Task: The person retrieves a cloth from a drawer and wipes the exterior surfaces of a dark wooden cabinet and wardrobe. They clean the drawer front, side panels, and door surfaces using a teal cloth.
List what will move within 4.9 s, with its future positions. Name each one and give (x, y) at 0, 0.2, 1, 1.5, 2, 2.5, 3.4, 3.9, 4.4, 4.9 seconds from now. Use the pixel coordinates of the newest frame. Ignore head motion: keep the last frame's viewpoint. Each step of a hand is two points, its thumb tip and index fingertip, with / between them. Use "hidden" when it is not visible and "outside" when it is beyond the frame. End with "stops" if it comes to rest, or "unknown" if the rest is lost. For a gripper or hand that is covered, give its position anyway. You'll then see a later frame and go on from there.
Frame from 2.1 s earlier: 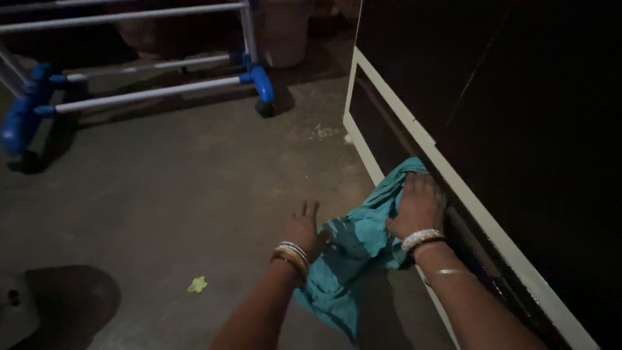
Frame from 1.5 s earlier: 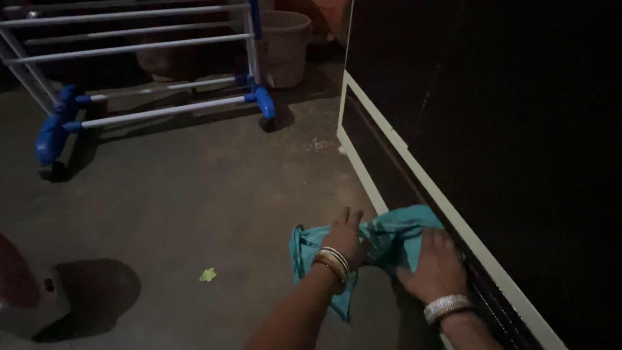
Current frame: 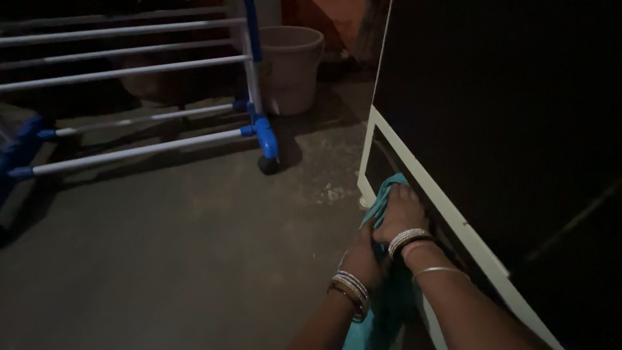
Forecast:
teal cloth: (387, 258) (382, 243) (375, 264) (371, 271) (381, 254) (390, 291) (446, 319) (434, 330) (412, 338) (375, 320)
left hand: (389, 257)/(371, 216) (387, 242)/(370, 202) (407, 274)/(382, 229) (396, 261)/(378, 226) (362, 262)/(341, 235) (360, 255)/(346, 241) (370, 287)/(372, 276) (340, 302)/(363, 266) (301, 310)/(341, 274) (296, 284)/(318, 268)
right hand: (375, 232)/(398, 183) (371, 217)/(391, 169) (419, 286)/(434, 228) (405, 264)/(422, 215) (378, 231)/(409, 179) (490, 250)/(456, 232) outside/(495, 267) outside/(517, 291) outside/(501, 289) (479, 322)/(472, 298)

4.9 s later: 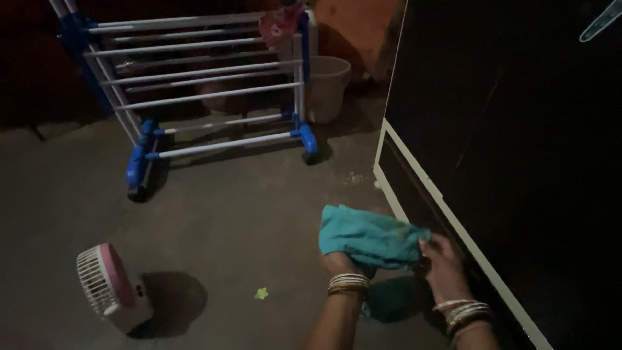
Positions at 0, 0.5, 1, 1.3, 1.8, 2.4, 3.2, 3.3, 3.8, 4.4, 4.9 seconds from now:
teal cloth: (371, 241) (397, 270) (405, 257) (400, 246) (405, 261) (409, 292) (384, 294) (382, 297) (383, 295) (391, 306) (391, 304)
left hand: (332, 222)/(342, 216) (396, 241)/(389, 222) (403, 269)/(393, 241) (408, 262)/(397, 227) (402, 265)/(411, 235) (464, 286)/(455, 262) (422, 268)/(418, 256) (418, 269)/(413, 259) (425, 267)/(419, 259) (428, 272)/(423, 273) (429, 273)/(419, 255)
right hand: (421, 238)/(424, 234) (400, 263)/(400, 230) (412, 248)/(419, 245) (410, 235)/(402, 241) (437, 281)/(443, 272) (464, 281)/(447, 285) (441, 292)/(433, 296) (442, 290)/(431, 291) (440, 275)/(432, 276) (432, 274)/(437, 264) (435, 266)/(435, 255)

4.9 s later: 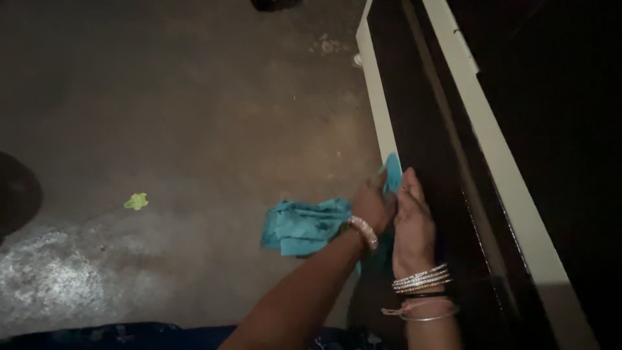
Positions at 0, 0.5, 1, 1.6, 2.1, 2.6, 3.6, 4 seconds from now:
teal cloth: (326, 222) (329, 208) (329, 203) (325, 198) (324, 197) (320, 206) (325, 205) (342, 208)
left hand: (390, 192)/(385, 166) (387, 155)/(375, 138) (391, 140)/(381, 128) (396, 124)/(393, 101) (394, 164)/(390, 143) (394, 147)/(389, 121) (404, 135)/(396, 116) (396, 142)/(389, 127)
right hand: (405, 187)/(410, 170) (426, 179)/(421, 165) (435, 178)/(422, 165) (434, 179)/(420, 166) (422, 168)/(422, 154) (396, 141)/(414, 124) (401, 134)/(422, 114) (397, 131)/(418, 112)

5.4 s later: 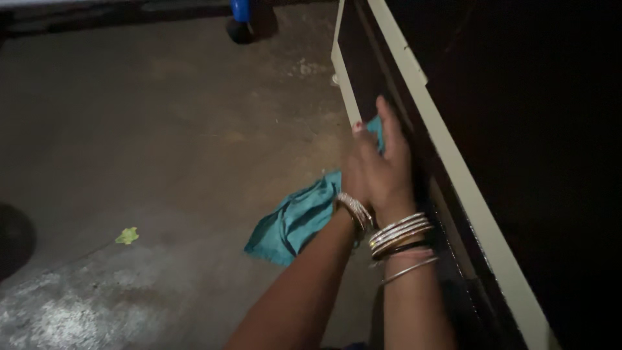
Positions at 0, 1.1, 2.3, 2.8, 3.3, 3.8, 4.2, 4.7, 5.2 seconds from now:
teal cloth: (306, 212) (304, 237) (264, 203) (232, 242) (151, 236) (196, 219) (199, 185) hidden hidden
left hand: (390, 147)/(380, 132) (374, 206)/(371, 199) (264, 214)/(237, 162) (197, 241)/(154, 177) outside/(66, 154) (63, 209)/(131, 116) (60, 189)/(119, 70) unknown
right hand: (356, 122)/(380, 95) (359, 141)/(363, 126) (342, 213)/(345, 185) (258, 222)/(259, 195) (266, 241)/(287, 189) (263, 194)/(254, 153) (279, 168)/(278, 131) unknown

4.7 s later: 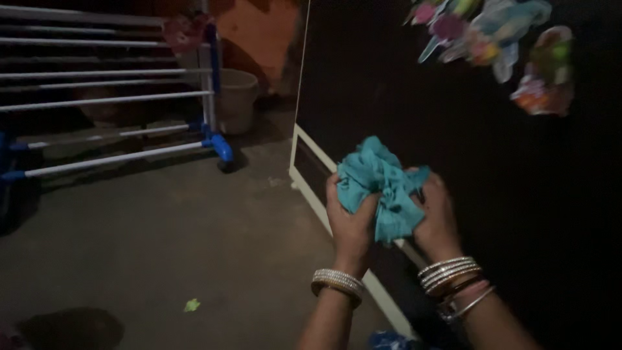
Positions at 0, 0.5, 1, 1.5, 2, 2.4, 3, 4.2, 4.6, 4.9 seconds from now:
teal cloth: (381, 189) (458, 157) (480, 189) (455, 195) (428, 218) (434, 219) (443, 235) (484, 229) (402, 148) (411, 159)
left hand: (379, 194)/(349, 170) (468, 170)/(422, 142) (487, 207)/(458, 168) (462, 203)/(432, 174) (438, 225)/(407, 207) (443, 227)/(414, 208) (457, 236)/(430, 214) (498, 239)/(467, 206) (408, 158)/(388, 141) (422, 174)/(403, 155)
right hand: (399, 191)/(404, 174) (506, 203)/(504, 185) (513, 193)/(496, 153) (518, 182)/(501, 142) (520, 193)/(503, 155) (526, 193)/(502, 154) (546, 207)/(513, 178) (534, 221)/(507, 189) (480, 206)/(452, 178) (455, 177)/(434, 143)

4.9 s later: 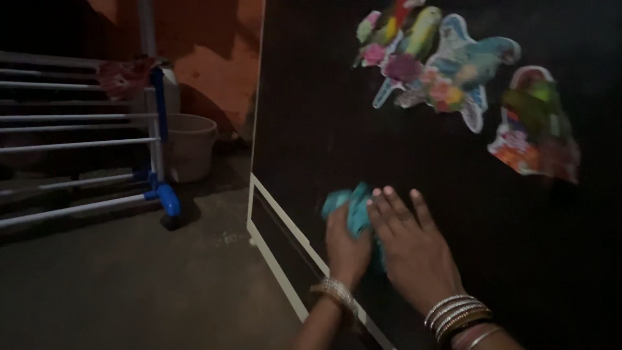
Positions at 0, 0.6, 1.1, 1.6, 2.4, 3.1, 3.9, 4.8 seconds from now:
teal cloth: (354, 210) (333, 242) (334, 317) (326, 343) outside (310, 270) (88, 261) outside
left hand: (365, 228)/(346, 205) (339, 248)/(322, 229) (349, 321)/(337, 303) (311, 348)/(308, 313) outside/(311, 308) (303, 249)/(296, 235) (44, 231)/(73, 221) outside
right hand: (389, 240)/(365, 199) (361, 236)/(345, 202) (341, 329)/(334, 305) outside/(329, 312) (342, 327)/(325, 319) (322, 237)/(340, 236) (69, 209)/(83, 218) outside

